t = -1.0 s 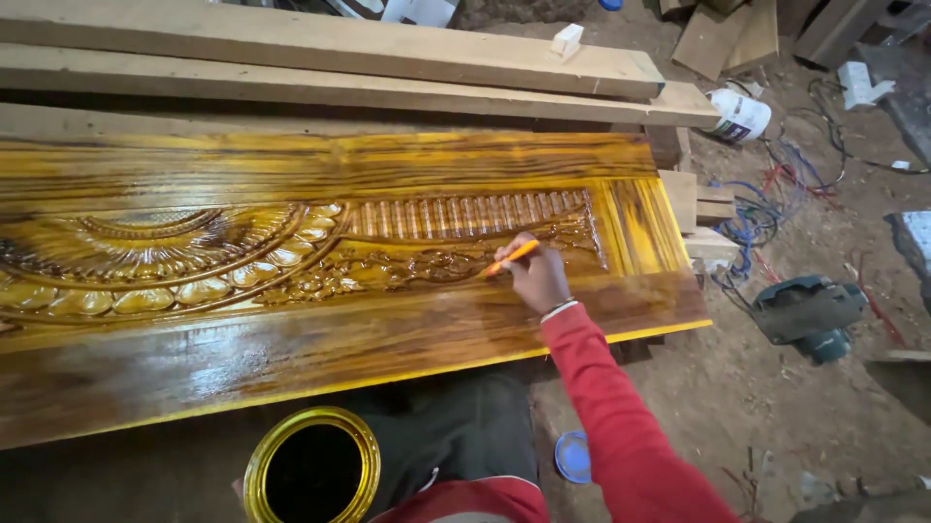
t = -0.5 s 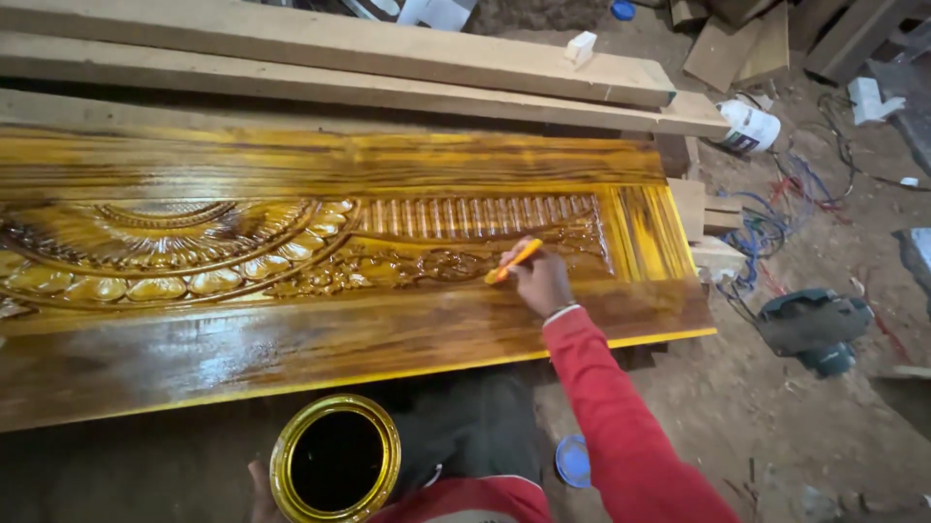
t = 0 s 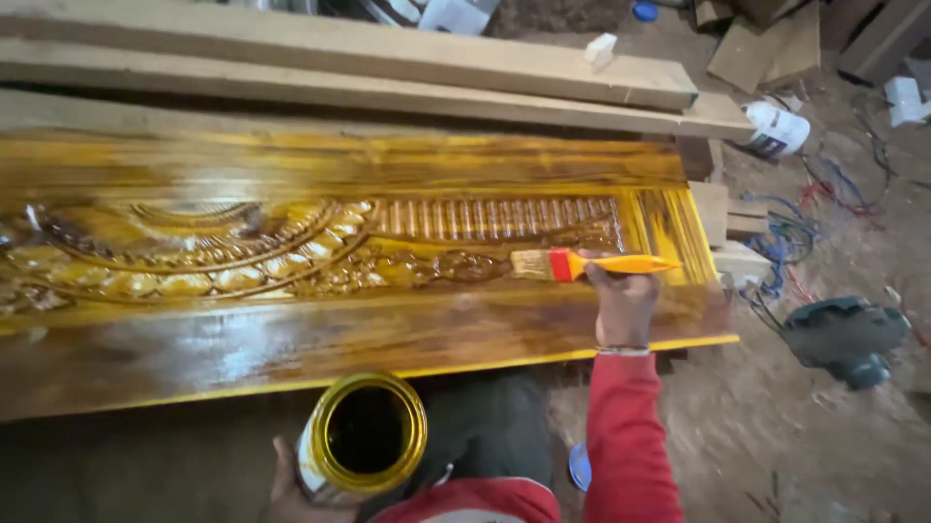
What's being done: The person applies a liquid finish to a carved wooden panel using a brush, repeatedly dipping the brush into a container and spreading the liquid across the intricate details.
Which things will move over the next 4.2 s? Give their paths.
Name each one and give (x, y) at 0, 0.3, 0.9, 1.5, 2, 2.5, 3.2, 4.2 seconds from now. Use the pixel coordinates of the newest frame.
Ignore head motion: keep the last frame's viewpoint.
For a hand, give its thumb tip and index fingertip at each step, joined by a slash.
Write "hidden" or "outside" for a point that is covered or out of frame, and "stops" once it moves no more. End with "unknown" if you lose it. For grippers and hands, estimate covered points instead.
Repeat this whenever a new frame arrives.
orange paintbrush with red band: (588, 264) (584, 365) (510, 383) (536, 438) (620, 298) (598, 266) (583, 237) (560, 236)
open gold-rimmed varnish can: (359, 437) (391, 421) (395, 425) (403, 422) (384, 420) (361, 430) (367, 418) (333, 433)
left hand: (274, 434)/(335, 409) (298, 414)/(362, 385) (305, 417)/(364, 381) (315, 411)/(374, 383) (305, 424)/(359, 398) (279, 434)/(335, 405) (283, 420)/(335, 395) (252, 449)/(307, 412)
right hand: (585, 269)/(592, 257) (581, 365)/(609, 341) (496, 384)/(512, 370) (529, 445)/(535, 436) (624, 293)/(639, 290) (597, 258)/(612, 258) (578, 233)/(583, 228) (559, 237)/(555, 232)

